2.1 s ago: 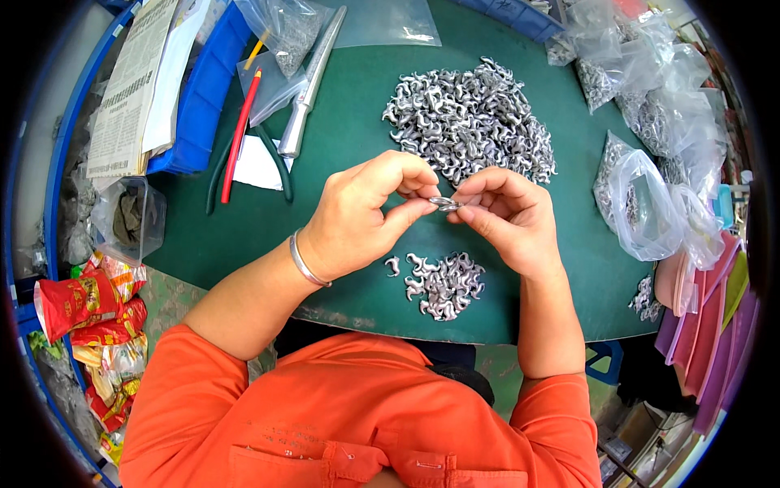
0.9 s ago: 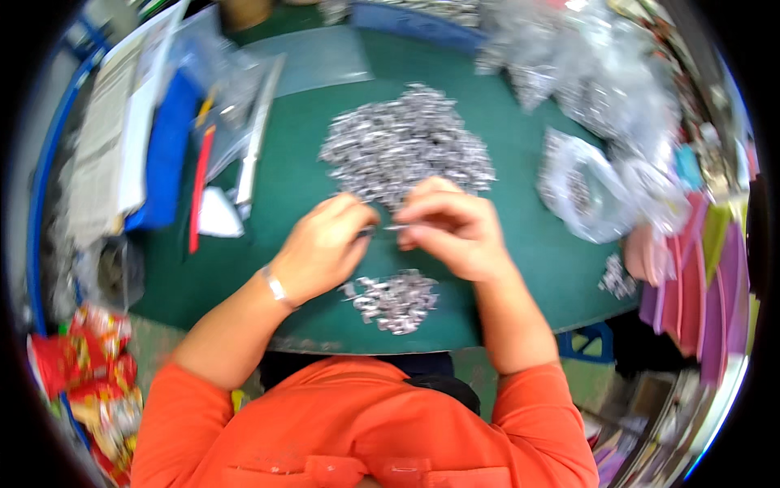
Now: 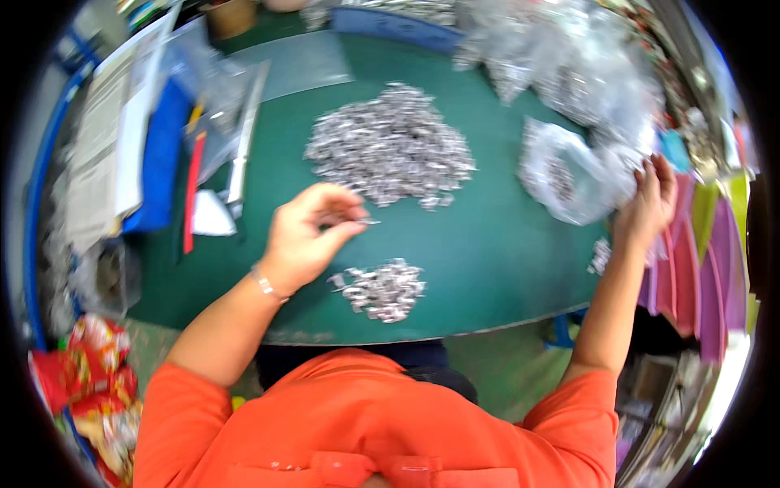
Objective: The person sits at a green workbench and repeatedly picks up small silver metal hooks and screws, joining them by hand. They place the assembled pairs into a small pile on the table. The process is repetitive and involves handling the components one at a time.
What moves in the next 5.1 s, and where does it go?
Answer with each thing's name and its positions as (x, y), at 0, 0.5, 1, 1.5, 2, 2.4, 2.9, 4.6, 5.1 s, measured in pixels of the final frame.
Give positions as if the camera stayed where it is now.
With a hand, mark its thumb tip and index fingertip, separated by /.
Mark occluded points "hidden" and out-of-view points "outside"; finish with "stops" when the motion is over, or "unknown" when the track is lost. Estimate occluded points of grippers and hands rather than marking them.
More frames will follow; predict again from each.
small silver metal hook: (369, 222) (375, 227) (383, 239) hidden hidden hidden hidden hidden hidden
small silver metal hook: hidden hidden hidden (365, 221) (368, 219) (369, 213) (385, 215) hidden hidden
small silver metal hook: hidden hidden hidden (424, 203) (406, 199) (398, 208) (401, 204) hidden hidden
left hand: (353, 227)/(351, 203) (361, 230)/(358, 209) (354, 225)/(355, 211) (362, 224)/(362, 214) (359, 215)/(367, 204) (367, 220)/(372, 207) (370, 221)/(371, 203) (369, 228)/(377, 223) (367, 216)/(368, 202)
right hand: (644, 163)/(650, 155) (376, 239)/(382, 223) (390, 247)/(396, 241) (432, 203)/(430, 196) (411, 201)/(415, 196) (407, 212)/(405, 200) (409, 210)/(403, 200) (400, 214)/(400, 202) (396, 222)/(398, 213)

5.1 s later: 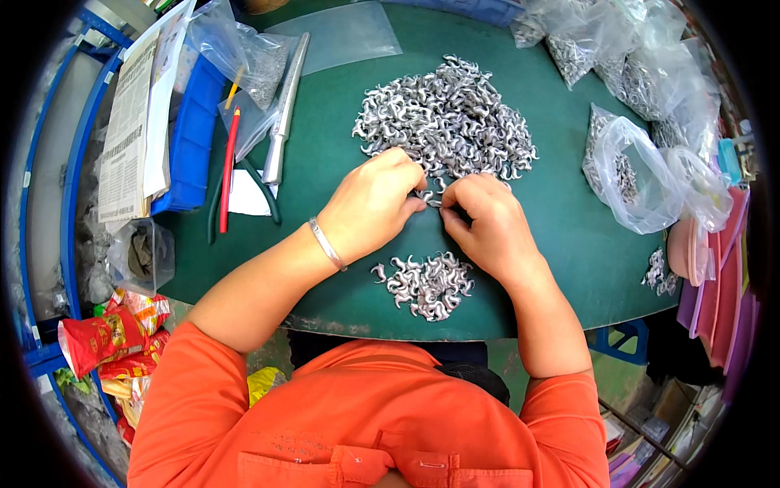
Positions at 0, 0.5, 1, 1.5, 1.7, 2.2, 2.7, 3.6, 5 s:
small silver metal hook: (435, 204) (439, 221) (437, 226) (425, 275) hidden hidden hidden hidden hidden
small silver metal hook: (423, 194) (412, 181) (423, 183) (423, 187) (425, 189) (391, 251) (391, 251) (391, 251) hidden
small silver metal hook: hidden (420, 201) (420, 201) (420, 201) (420, 201) (425, 205) (448, 201) (434, 240) hidden
left hand: (418, 202)/(419, 187) (415, 189)/(421, 172) (418, 193)/(423, 173) (420, 193)/(421, 158) (417, 191)/(419, 157) (396, 196)/(400, 184) (407, 192)/(402, 177) (409, 201)/(409, 191) (415, 185)/(415, 166)
right hand: (449, 211)/(452, 202) (448, 225)/(453, 195) (447, 229)/(456, 210) (440, 278)/(435, 277) (444, 259)/(434, 255) (434, 210)/(433, 198) (445, 210)/(452, 186) (439, 244)/(441, 224) (443, 199)/(449, 194)

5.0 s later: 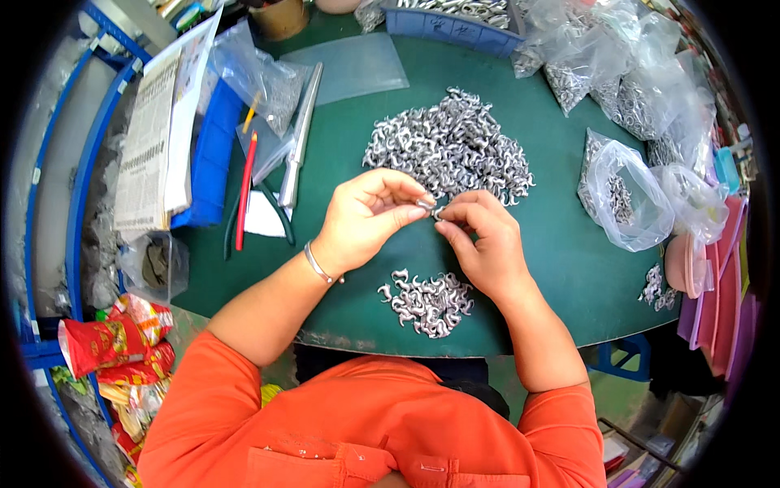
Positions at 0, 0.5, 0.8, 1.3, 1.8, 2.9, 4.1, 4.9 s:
small silver metal hook: (438, 213) (447, 213) (453, 213) (454, 225) (464, 211) hidden hidden hidden
small silver metal hook: hidden hidden hidden (402, 196) (403, 210) hidden (429, 240) (433, 249)
left hand: (417, 211)/(417, 193) outside (442, 94)/(441, 89) (398, 204)/(396, 192) (402, 218)/(401, 209) (394, 220)/(398, 212) (417, 243)/(419, 232) (420, 252)/(419, 243)
right hand: (443, 224)/(448, 219) (437, 229)/(442, 226) (453, 220)/(458, 211) (459, 233)/(471, 197) (467, 221)/(468, 205) (535, 220)/(525, 209) (449, 248)/(457, 224) (458, 251)/(460, 238)

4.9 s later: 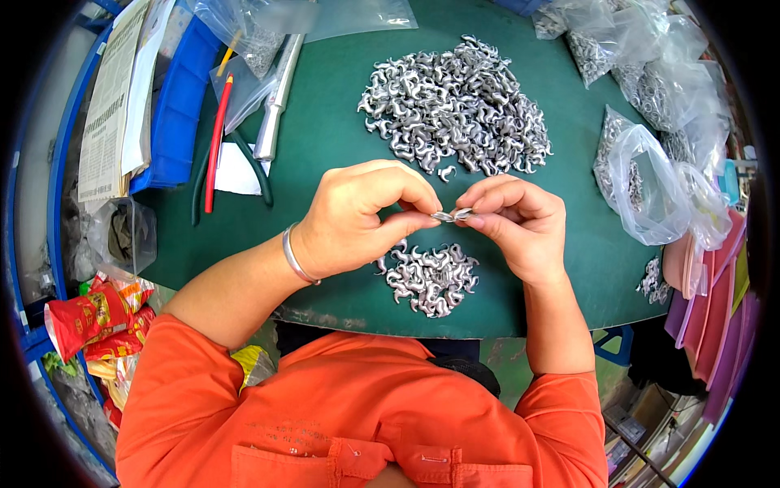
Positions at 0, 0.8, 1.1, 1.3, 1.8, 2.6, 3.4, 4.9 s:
small silver metal hook: hidden (427, 163) (425, 170) (440, 205) (463, 258) hidden hidden hidden
small silver metal hook: hidden (446, 183) (458, 204) (467, 219) (478, 255) hidden hidden hidden
small silver metal hook: hidden hidden hidden hidden (511, 188) (493, 182) (493, 224) (466, 238)
small silver metal hook: hidden hidden hidden hidden hidden hidden (429, 168) (449, 235)
left hand: (425, 220)/(427, 210) (420, 174)/(428, 152) (418, 177)/(419, 164) (436, 210)/(431, 197) (456, 264)/(451, 256) (420, 220)/(422, 205) (409, 182)/(418, 172) (430, 239)/(437, 227)
right hand: (470, 221)/(474, 207) (447, 189)/(454, 177) (462, 208)/(464, 191) (470, 225)/(474, 210) (477, 268)/(486, 254) (494, 205)/(503, 194) (500, 225)/(498, 211) (478, 242)/(476, 231)

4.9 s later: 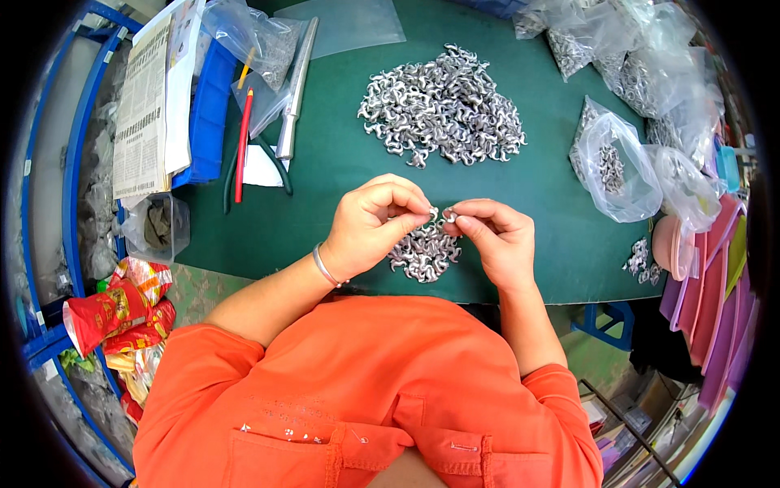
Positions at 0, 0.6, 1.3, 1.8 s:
small silver metal hook: (433, 213) (438, 230) hidden hidden
small silver metal hook: hidden hidden (419, 159) (441, 181)
left hand: (418, 217)/(422, 208) (423, 234)/(424, 225) (404, 171)/(407, 151) (405, 187)/(396, 188)
right hand: (458, 219)/(455, 210) (461, 229)/(463, 221) (435, 174)/(428, 162) (440, 186)/(444, 174)

